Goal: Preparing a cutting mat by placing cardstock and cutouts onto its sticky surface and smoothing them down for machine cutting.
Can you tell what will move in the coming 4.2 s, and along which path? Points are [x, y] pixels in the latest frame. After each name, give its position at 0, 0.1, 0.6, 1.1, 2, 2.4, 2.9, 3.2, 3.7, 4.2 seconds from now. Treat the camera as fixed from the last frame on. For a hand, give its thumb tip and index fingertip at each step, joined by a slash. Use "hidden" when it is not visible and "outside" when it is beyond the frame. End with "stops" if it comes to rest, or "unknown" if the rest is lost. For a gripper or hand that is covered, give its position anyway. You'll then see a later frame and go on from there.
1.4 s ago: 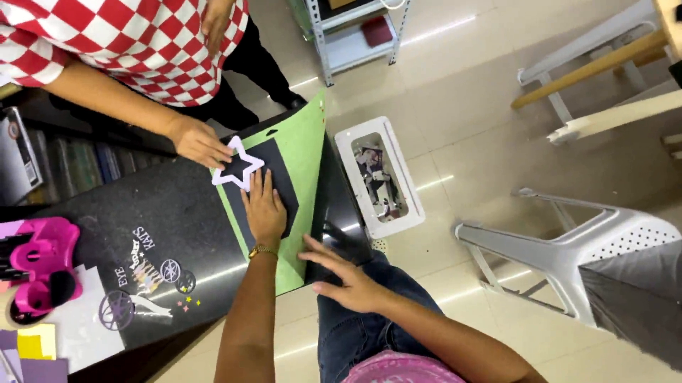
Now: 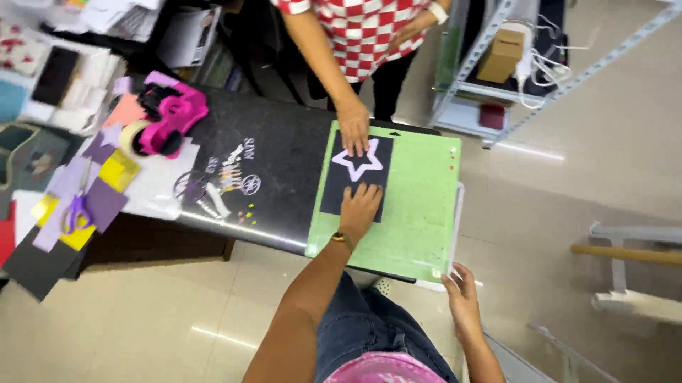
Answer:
pink tape dispenser: [166, 117] [166, 117] [166, 117] [166, 117] [158, 102] [191, 145] [180, 122] [177, 120] [170, 116] [177, 114]
left hand: [374, 197]/[380, 187] [370, 197]/[379, 185] [323, 220]/[330, 201] [174, 152]/[129, 125] [127, 113]/[136, 89] [117, 137]/[156, 103] [168, 88]/[181, 94] [166, 88]/[178, 92] [162, 148]/[139, 94] [179, 155]/[154, 110]
right hand: [444, 276]/[452, 264] [445, 278]/[452, 265] [435, 265]/[444, 253] [328, 187]/[334, 174] [244, 151]/[248, 137] [229, 138]/[226, 139] [170, 164]/[207, 123] [168, 152]/[202, 116] [184, 120]/[188, 107] [189, 151]/[189, 137]

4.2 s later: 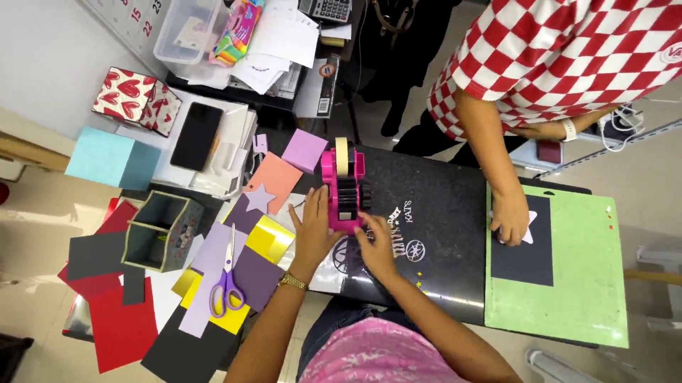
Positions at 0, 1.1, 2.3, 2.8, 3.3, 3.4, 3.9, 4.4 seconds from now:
piece of masking tape: hidden [340, 243] [555, 274] [547, 245] [557, 206] [554, 203] [548, 208] [549, 207]
left hand: [346, 232]/[327, 187] [342, 243]/[337, 232] [542, 272]/[546, 274] [525, 236]/[532, 237] [552, 215]/[558, 186] [549, 217]/[551, 187] [548, 221]/[545, 189] [549, 223]/[546, 192]
right hand: [357, 228]/[358, 213] [339, 250]/[340, 248] [541, 275]/[542, 274] [563, 294]/[566, 291] [553, 208]/[552, 205] [549, 205]/[547, 202] [544, 204]/[542, 201] [545, 207]/[547, 198]

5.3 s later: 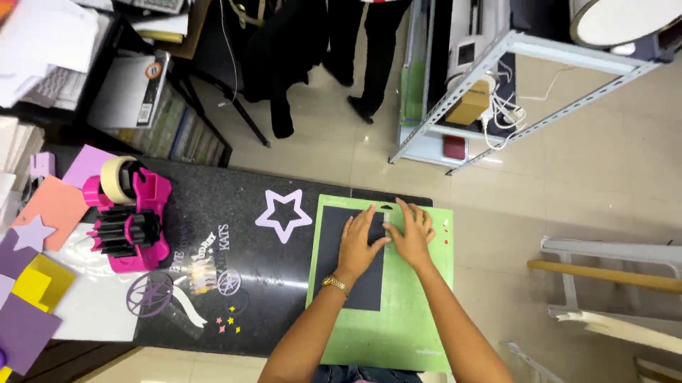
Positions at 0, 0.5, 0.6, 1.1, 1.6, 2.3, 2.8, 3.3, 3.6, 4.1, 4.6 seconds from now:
green cutting mat with black cardstock: [382, 281] [382, 281] [382, 281] [382, 281] [382, 281] [382, 281] [382, 281] [382, 281] [382, 281] [384, 289] [381, 323]
piece of masking tape: hidden [378, 214] [374, 215] [376, 209] [325, 213] [323, 209] [322, 209] [535, 268] outside stops
left hand: [388, 238]/[375, 203] [362, 237]/[371, 211] [358, 239]/[368, 212] [364, 242]/[345, 215] [366, 248]/[347, 221] [366, 246]/[349, 220] [367, 247]/[350, 220] [365, 248]/[350, 221] [366, 249]/[351, 221] [374, 249]/[340, 211] [377, 286]/[359, 245]
right hand: [384, 224]/[396, 199] [380, 220]/[376, 217] [380, 220]/[376, 219] [383, 210]/[381, 210] [329, 211]/[330, 208] [325, 205]/[327, 204] [323, 212]/[326, 204] [318, 198]/[327, 174] [315, 209]/[330, 177] [433, 301]/[451, 292] [422, 372]/[431, 358]

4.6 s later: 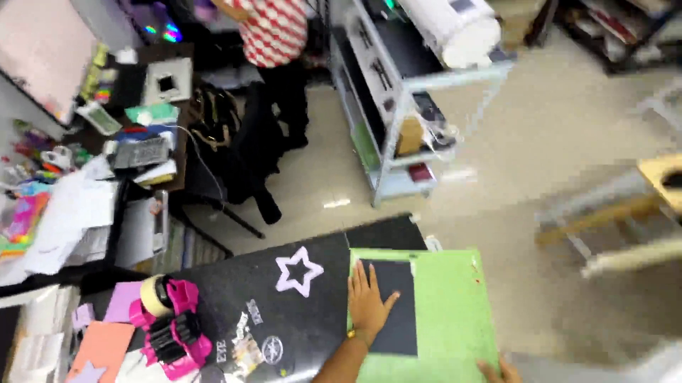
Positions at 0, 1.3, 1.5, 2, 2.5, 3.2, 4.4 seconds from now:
green cutting mat with black cardstock: [420, 324] outside outside [644, 147] [608, 48] [565, 42] [554, 42]
left hand: [400, 290]/[371, 262] [422, 251]/[407, 235] [417, 225]/[407, 210] [414, 219]/[405, 207] [416, 224]/[423, 221] [470, 270]/[476, 267] [477, 258]/[475, 258]
right hand: [479, 359]/[482, 345] outside outside unknown

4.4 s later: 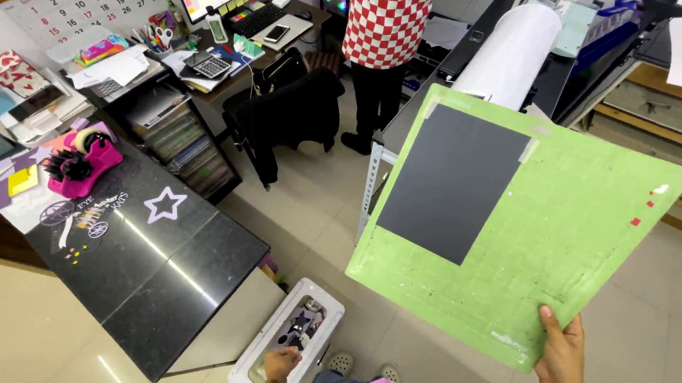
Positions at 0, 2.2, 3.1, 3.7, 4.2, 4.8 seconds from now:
green cutting mat with black cardstock: [509, 226] outside outside outside outside [177, 286]
right hand: [546, 308]/[554, 292] outside outside outside outside outside/[134, 367]

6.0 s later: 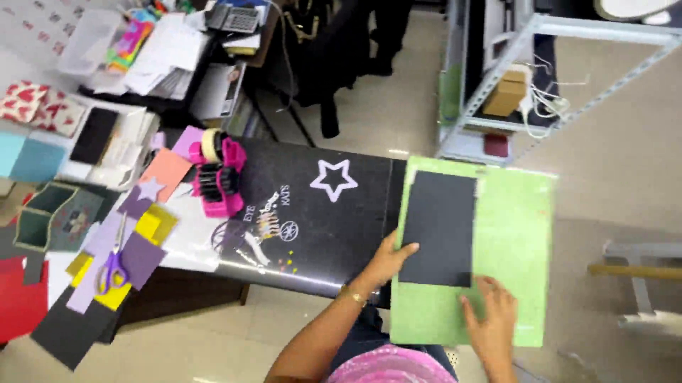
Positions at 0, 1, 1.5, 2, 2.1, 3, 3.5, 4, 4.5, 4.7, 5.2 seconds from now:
green cutting mat with black cardstock: [473, 253] [416, 227] stops
left hand: [418, 245]/[417, 227] [345, 220]/[328, 199] [394, 284]/[381, 253] [398, 275]/[381, 252] [403, 282]/[387, 255] [410, 291]/[394, 257] [406, 289]/[394, 257] [410, 292]/[394, 257] [408, 292]/[393, 258] [409, 294]/[393, 259] [411, 300]/[392, 264]

